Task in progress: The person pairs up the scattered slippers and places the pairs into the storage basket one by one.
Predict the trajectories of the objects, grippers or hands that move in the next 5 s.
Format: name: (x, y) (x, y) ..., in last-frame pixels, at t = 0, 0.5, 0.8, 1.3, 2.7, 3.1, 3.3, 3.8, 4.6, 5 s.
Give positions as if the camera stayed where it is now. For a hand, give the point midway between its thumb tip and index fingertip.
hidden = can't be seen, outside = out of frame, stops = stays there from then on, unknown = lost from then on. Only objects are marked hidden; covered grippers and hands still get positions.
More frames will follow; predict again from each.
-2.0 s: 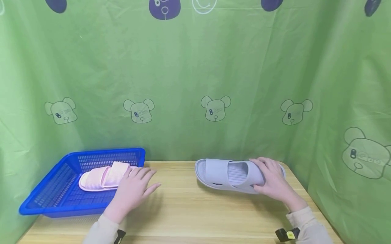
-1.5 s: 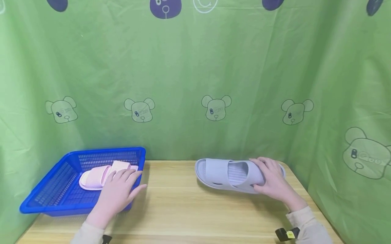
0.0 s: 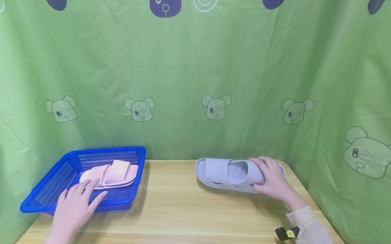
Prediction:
pair of gray slippers: (239, 175) (240, 175) (240, 175) (240, 175) (233, 176) (231, 174) (229, 172) (223, 170) (210, 166) (202, 164)
left hand: (114, 185) (105, 186) (99, 187) (93, 189) stops
right hand: (260, 171) (260, 171) (260, 171) (260, 171) (254, 172) (252, 170) (250, 168) (244, 166) (232, 162) (224, 160)

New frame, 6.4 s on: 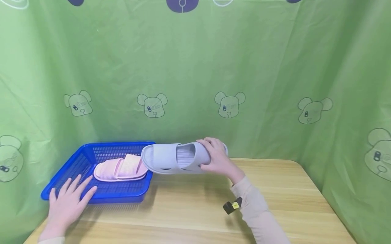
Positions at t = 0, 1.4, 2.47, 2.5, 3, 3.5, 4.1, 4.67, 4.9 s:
pair of gray slippers: (185, 158) (163, 155) (148, 155) (147, 155) (140, 154) (135, 153) (128, 154) (121, 156) (120, 158)
right hand: (208, 153) (185, 149) (169, 149) (168, 149) (159, 149) (153, 149) (146, 149) (139, 151) (137, 152)

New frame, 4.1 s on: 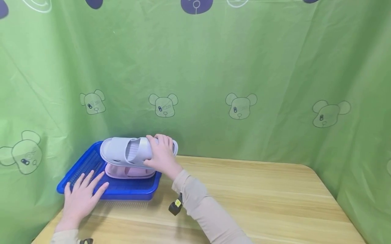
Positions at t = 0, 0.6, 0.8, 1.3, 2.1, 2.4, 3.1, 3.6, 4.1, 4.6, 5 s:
pair of gray slippers: (139, 152) (132, 154) (131, 155) (130, 160) (126, 167) (124, 169) (122, 172) stops
right hand: (156, 148) (150, 149) (147, 151) (146, 155) (143, 161) (141, 163) (138, 168) stops

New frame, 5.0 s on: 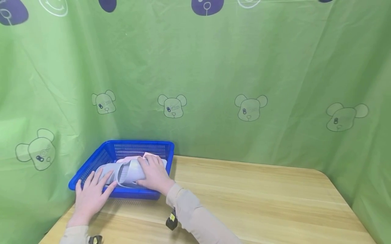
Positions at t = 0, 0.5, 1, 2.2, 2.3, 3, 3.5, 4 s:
right hand: (148, 169) (150, 169) (155, 171) (172, 172) (174, 172) (194, 171) (209, 169) (220, 170)

